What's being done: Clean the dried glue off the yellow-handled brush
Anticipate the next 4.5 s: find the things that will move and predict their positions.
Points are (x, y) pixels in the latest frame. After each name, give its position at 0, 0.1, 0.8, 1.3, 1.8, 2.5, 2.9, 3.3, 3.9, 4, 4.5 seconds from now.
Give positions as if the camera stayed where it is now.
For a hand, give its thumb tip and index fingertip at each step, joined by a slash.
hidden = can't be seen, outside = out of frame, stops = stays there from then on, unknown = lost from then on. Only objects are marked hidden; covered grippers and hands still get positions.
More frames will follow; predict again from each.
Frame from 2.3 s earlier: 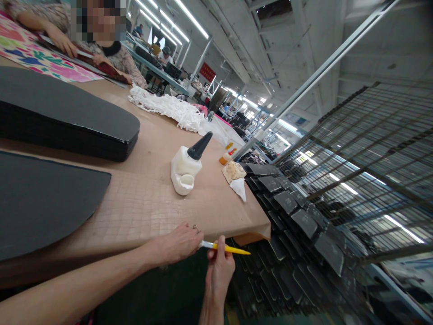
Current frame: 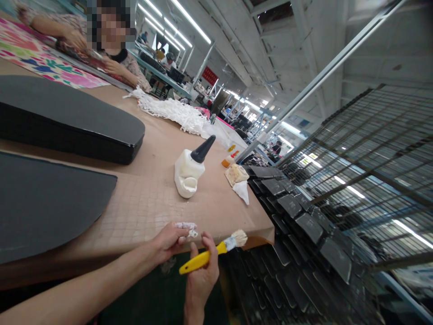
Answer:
yellow-handled brush: (214, 253) (210, 248) (207, 255) (210, 275) (228, 279) (199, 249) (208, 247) (217, 261) (202, 240) (198, 239) (186, 234)
left hand: (197, 234)/(193, 233) (198, 234)/(193, 236) (200, 242)/(200, 248) (199, 274)/(194, 274) (188, 232)/(199, 259) (191, 237)/(200, 252) (197, 257)/(195, 265) (183, 212)/(181, 221) (169, 206)/(169, 210) (169, 206)/(171, 208) (165, 208)/(169, 203)
right hand: (194, 247)/(202, 240) (192, 244)/(199, 237) (198, 254)/(201, 238) (194, 276)/(199, 259) (213, 267)/(220, 259) (189, 247)/(193, 234) (190, 249)/(199, 237) (210, 260)/(206, 260) (205, 241)/(204, 237) (201, 240)/(200, 234) (190, 239)/(190, 230)

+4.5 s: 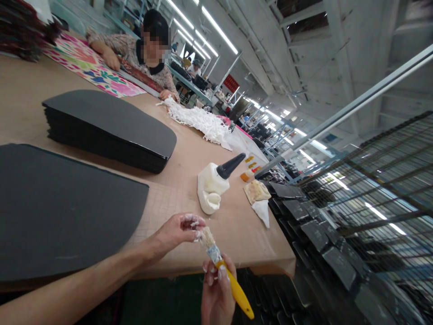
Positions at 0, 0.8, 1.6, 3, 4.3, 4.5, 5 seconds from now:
yellow-handled brush: (223, 267) (216, 274) (232, 282) (241, 296) (239, 303) (237, 303) (243, 294)
left hand: (204, 236)/(204, 226) (199, 242)/(199, 250) (210, 228)/(206, 242) (202, 241)/(206, 245) (215, 262)/(214, 265) (208, 252)/(209, 256) (227, 259)/(221, 273)
right hand: (225, 272)/(223, 259) (210, 275)/(210, 263) (233, 279)/(230, 266) (238, 301)/(237, 288) (239, 305)/(231, 296) (239, 307)/(236, 296) (254, 302)/(246, 293)

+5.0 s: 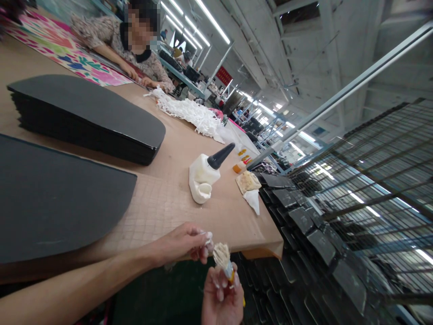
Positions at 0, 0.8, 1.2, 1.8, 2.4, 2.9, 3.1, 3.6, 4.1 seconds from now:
yellow-handled brush: (229, 272) (228, 271) (228, 274) (239, 280) (224, 272) (216, 281) (234, 286) (224, 276) (221, 275)
left hand: (212, 240)/(207, 253) (209, 238)/(206, 254) (208, 246)/(207, 253) (191, 234)/(189, 239) (201, 244)/(195, 249) (191, 238)/(190, 240) (189, 225)/(188, 228) (202, 243)/(203, 247) (204, 252)/(203, 249)
right hand: (239, 277)/(232, 271) (238, 274)/(229, 268) (234, 271)/(223, 272) (247, 274)/(231, 286) (233, 265)/(222, 260) (224, 276)/(220, 271) (241, 283)/(231, 279) (231, 268)/(222, 277) (229, 267)/(219, 278)

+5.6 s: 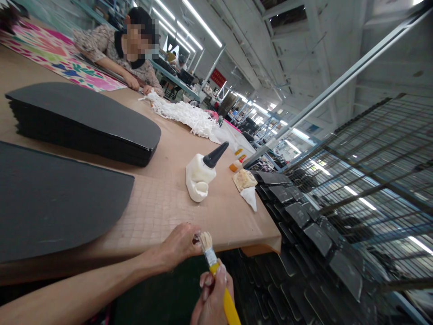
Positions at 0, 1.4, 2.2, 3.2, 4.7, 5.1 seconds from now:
yellow-handled brush: (216, 272) (221, 275) (229, 276) (227, 281) (220, 271) (229, 262)
left hand: (199, 244)/(194, 246) (213, 256)/(217, 260) (212, 246)/(206, 248) (199, 234)/(197, 239) (203, 229)/(200, 228) (187, 227)/(185, 232)
right hand: (227, 270)/(219, 269) (227, 268)/(219, 282) (236, 270)/(227, 277) (233, 274)/(228, 273) (223, 270)/(222, 263) (232, 257)/(229, 250)

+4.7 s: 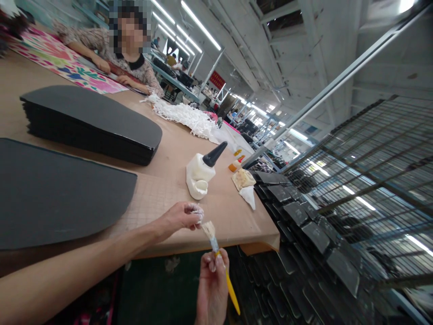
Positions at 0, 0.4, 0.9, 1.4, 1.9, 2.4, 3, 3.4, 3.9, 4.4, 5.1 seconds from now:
yellow-handled brush: (219, 260) (227, 253) (211, 205) (209, 210) (211, 207) (224, 210) (217, 199) (214, 200) (207, 200) (214, 200) (213, 197)
left hand: (203, 220)/(201, 220) (188, 219)/(186, 225) (174, 217)/(179, 215) (174, 218)/(179, 215) (174, 217)/(178, 215) (198, 193)/(202, 189) (197, 191)/(199, 194) (196, 196)/(198, 196) (194, 201)/(197, 200) (193, 202)/(198, 202) (191, 204)/(197, 202)
right hand: (221, 259)/(220, 253) (231, 248)/(228, 242) (209, 202)/(210, 201) (207, 203)/(210, 200) (212, 202)/(210, 203) (220, 202)/(224, 200) (211, 196)/(214, 191) (208, 198)/(211, 192) (202, 200)/(204, 194) (207, 197)/(211, 194) (206, 196)/(211, 192)

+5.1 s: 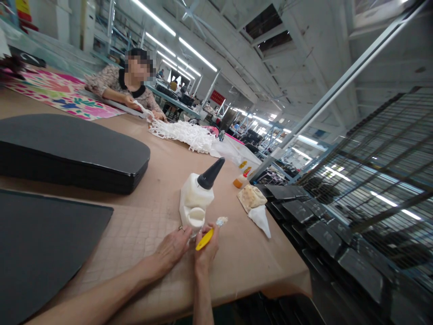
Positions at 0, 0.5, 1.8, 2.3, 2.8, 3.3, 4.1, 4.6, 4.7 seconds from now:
yellow-handled brush: (211, 233) (211, 242) (210, 241) (218, 244) (210, 231) (202, 242) (202, 248) (213, 244) hidden
left hand: (183, 244)/(191, 240) (194, 241)/(202, 238) (189, 242)/(199, 239) (191, 240)/(193, 247) (190, 242)/(191, 250) (191, 239)/(194, 245) (194, 236)/(195, 241) (190, 241)/(195, 240) (190, 240)/(195, 242)
right hand: (202, 232)/(208, 225) (200, 240)/(206, 235) (200, 242)/(206, 234) (203, 239)/(209, 236) (201, 236)/(205, 227) (190, 243)/(195, 239) (194, 245)/(193, 246) (202, 242)/(206, 240) unknown

